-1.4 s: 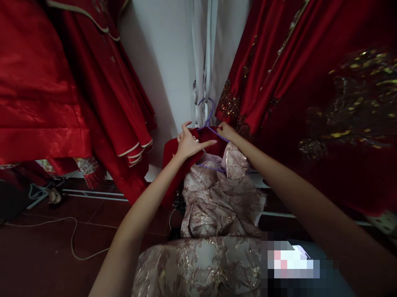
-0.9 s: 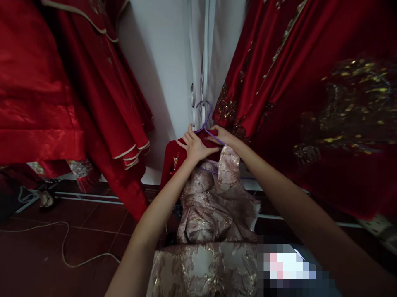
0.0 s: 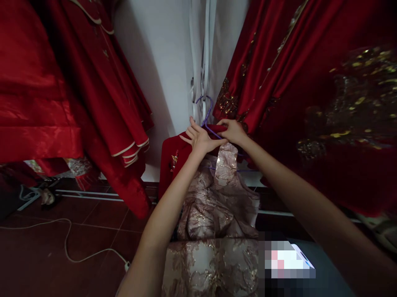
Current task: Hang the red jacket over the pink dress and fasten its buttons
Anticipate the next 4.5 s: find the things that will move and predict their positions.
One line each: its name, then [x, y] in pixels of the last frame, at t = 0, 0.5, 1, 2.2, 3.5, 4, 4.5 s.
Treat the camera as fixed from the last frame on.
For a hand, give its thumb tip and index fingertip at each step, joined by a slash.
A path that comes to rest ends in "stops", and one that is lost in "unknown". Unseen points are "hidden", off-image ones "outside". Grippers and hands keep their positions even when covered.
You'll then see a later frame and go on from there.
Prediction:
red jacket with ornate buttons: [176, 158] [182, 165] [193, 163] [205, 162] stops
pink brocade dress: [215, 219] [227, 217] [228, 218] [205, 244] stops
left hand: [220, 138]/[192, 116] [230, 133]/[194, 116] [228, 131]/[191, 117] [200, 163]/[199, 161] [202, 166]/[200, 163] [204, 172]/[205, 168] [205, 171]/[207, 170]
right hand: [218, 134]/[215, 129] [252, 135]/[245, 128] [281, 142]/[280, 139] [203, 169]/[203, 167] [209, 167]/[209, 162] stops

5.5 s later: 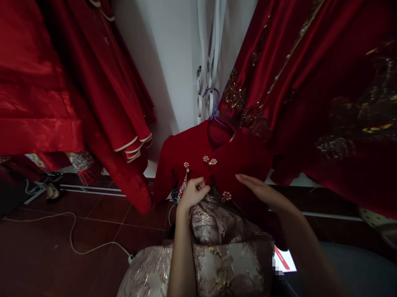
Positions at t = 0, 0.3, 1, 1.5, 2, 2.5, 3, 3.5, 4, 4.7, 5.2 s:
left hand: [209, 187]/[210, 190] [206, 175]/[218, 184] [200, 180]/[198, 178] [201, 187]/[203, 180] [206, 187]/[205, 182] [186, 172]/[181, 166] [189, 167]/[188, 161] [190, 166]/[189, 162] [192, 170]/[191, 166] [191, 172]/[189, 167] [188, 176]/[188, 170]
right hand: [237, 177]/[232, 176] [237, 173]/[230, 170] [221, 192]/[219, 180] [203, 190]/[205, 176] [214, 188]/[208, 178] [202, 180]/[201, 175] [194, 164]/[194, 162] [193, 162]/[193, 160] [196, 168]/[195, 165] [194, 169]/[193, 165] [194, 171]/[192, 168]

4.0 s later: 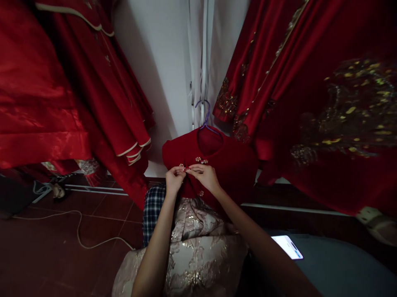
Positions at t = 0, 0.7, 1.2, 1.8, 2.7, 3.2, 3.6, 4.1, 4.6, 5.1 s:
red jacket with ornate buttons: [210, 166] [205, 170] [205, 170] [207, 171] [206, 170] stops
left hand: [186, 173]/[185, 170] [186, 175]/[184, 170] [183, 178]/[183, 173] [180, 182]/[182, 171] [189, 190]/[186, 184] [187, 188]/[186, 186] [187, 190]/[187, 188] [189, 195]/[188, 192] [190, 192]/[189, 188] [189, 192]/[189, 189]
right hand: [189, 172]/[189, 169] [188, 172]/[187, 169] [187, 174]/[186, 171] [200, 186]/[196, 183] [199, 197]/[201, 191] [198, 196]/[198, 191] [201, 200]/[203, 193] [191, 189]/[189, 183] stops

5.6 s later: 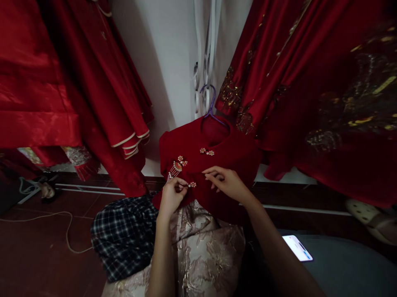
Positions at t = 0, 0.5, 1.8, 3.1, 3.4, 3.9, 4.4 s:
left hand: [187, 189]/[187, 185] [194, 189]/[191, 188] [193, 187]/[191, 186] [187, 164]/[186, 166] [193, 160]/[185, 153] [210, 153]/[209, 151] [207, 154]/[213, 151]
right hand: [208, 178]/[203, 174] [198, 187]/[195, 181] [197, 189]/[196, 183] [209, 191]/[207, 190] [214, 196]/[213, 195] [224, 201]/[222, 199] [218, 154]/[215, 154]

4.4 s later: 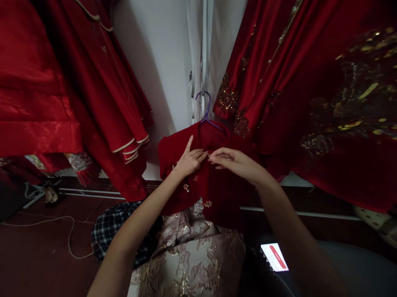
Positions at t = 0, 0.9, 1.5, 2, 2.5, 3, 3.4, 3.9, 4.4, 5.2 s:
red jacket with ornate buttons: [208, 173] [209, 169] [212, 141] [211, 141] [203, 143] [154, 176] [154, 197] [159, 189] stops
pink brocade dress: [192, 252] [192, 252] [192, 252] [192, 252] [192, 252] [204, 219] [206, 218] [205, 218] [203, 219] [205, 226]
left hand: [203, 159]/[210, 155] [204, 155]/[204, 147] [181, 145]/[180, 131] [174, 144]/[174, 138] [163, 150]/[168, 148] [160, 158]/[164, 158] [164, 187]/[162, 186] [180, 140]/[179, 139] [164, 150]/[163, 159] [213, 169]/[214, 168]

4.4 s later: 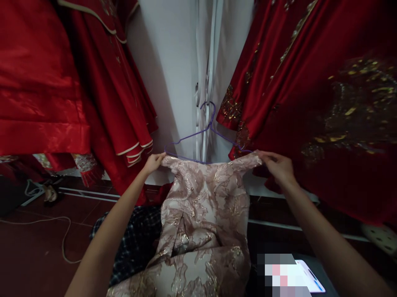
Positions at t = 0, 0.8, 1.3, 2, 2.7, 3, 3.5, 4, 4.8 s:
pink brocade dress: [203, 227] [206, 234] [204, 243] [208, 239] [204, 239] [205, 236] stops
left hand: [167, 155]/[165, 163] [215, 177]/[216, 175] [212, 184]/[214, 181] [217, 186]/[217, 184] [169, 159]/[168, 162] [163, 162]/[164, 163] [163, 161]/[163, 161] [159, 160]/[161, 163] [165, 152]/[167, 151]
right hand: [259, 155]/[258, 154] [248, 174]/[245, 171] [279, 172]/[279, 169] [261, 155]/[258, 153] [243, 149]/[243, 147] stops

